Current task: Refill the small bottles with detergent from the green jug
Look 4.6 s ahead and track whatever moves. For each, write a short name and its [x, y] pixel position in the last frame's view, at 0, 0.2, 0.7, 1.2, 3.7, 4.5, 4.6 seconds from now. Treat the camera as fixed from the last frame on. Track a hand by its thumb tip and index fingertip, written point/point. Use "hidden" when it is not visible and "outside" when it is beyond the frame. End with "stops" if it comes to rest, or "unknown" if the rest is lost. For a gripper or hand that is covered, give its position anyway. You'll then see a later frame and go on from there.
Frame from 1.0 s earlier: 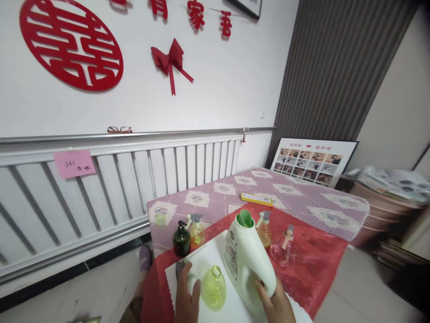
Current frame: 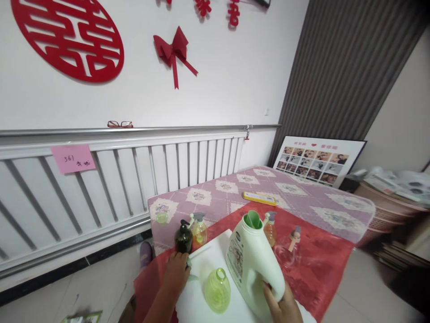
gray trigger spray head with tube: [188, 265] [186, 267] [185, 291] [197, 298] [283, 283] [226, 259] [224, 260]
pale green detergent jug: [253, 265] [253, 265] [253, 264] [253, 264] [250, 256] stops
left hand: [187, 267]/[189, 258] [185, 269]/[187, 257] [181, 273]/[180, 264] [186, 284]/[188, 272] unknown
right hand: [264, 280]/[268, 274] [264, 281]/[268, 275] [264, 281]/[267, 275] [262, 280]/[266, 275] [263, 290]/[263, 272] [223, 271]/[224, 255] [222, 271]/[223, 255]

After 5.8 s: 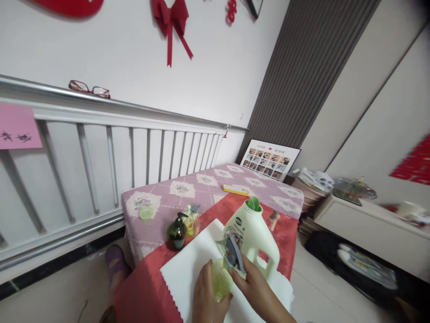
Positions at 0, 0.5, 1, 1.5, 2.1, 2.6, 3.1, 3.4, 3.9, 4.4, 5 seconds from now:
translucent yellow-green bottle: [221, 279] [227, 288] [249, 314] outside outside outside outside stops
gray trigger spray head with tube: [233, 254] [238, 257] [254, 276] [249, 283] [248, 288] [249, 286] [250, 287] [250, 287] [250, 282] [251, 286] [249, 282]
left hand: [224, 296]/[208, 263] [224, 302]/[212, 266] outside/[223, 277] outside/[219, 284] outside/[221, 284] stops
right hand: [229, 266]/[225, 253] [235, 271]/[229, 262] [251, 291]/[242, 274] [250, 304]/[240, 285] [253, 308]/[244, 297] [250, 304]/[239, 288] [252, 309]/[239, 289] [249, 307]/[238, 288] [248, 305]/[238, 286] [252, 308]/[242, 292] [248, 305]/[236, 286]

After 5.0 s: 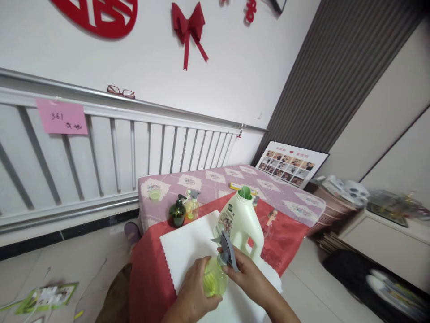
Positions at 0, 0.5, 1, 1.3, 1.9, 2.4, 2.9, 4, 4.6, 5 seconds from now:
translucent yellow-green bottle: [214, 279] [214, 279] [214, 278] [214, 280] [212, 283] [221, 279] [226, 281] [224, 284] [224, 281] [221, 290]
gray trigger spray head with tube: [227, 250] [225, 252] [224, 252] [226, 253] [224, 259] [225, 261] [224, 262] [218, 265] [219, 259] [222, 258]
left hand: [215, 298]/[210, 257] [216, 298]/[210, 258] [216, 298]/[210, 257] [215, 297]/[209, 257] [210, 292]/[205, 253] [228, 271]/[223, 262] [222, 270]/[223, 261] [224, 272]/[222, 261] [225, 269]/[220, 260] [223, 266]/[222, 257]
right hand: [222, 265]/[217, 253] [224, 267]/[216, 256] [223, 266]/[215, 258] [221, 266]/[217, 258] [219, 270]/[219, 261] [214, 271]/[223, 266] [216, 272]/[219, 260] [218, 272]/[224, 267] [215, 274]/[223, 267] [227, 271]/[226, 251]

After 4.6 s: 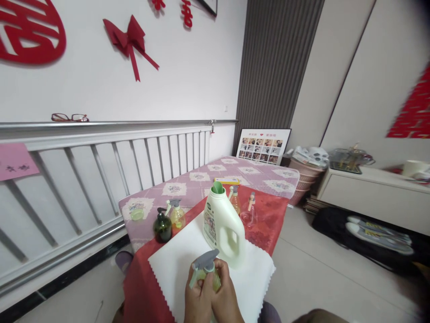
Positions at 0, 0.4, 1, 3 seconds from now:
translucent yellow-green bottle: [212, 282] [210, 292] [206, 280] [207, 283]
right hand: [202, 278]/[209, 267] [212, 271]/[210, 250] [207, 269]/[205, 255] [205, 272]/[207, 263]

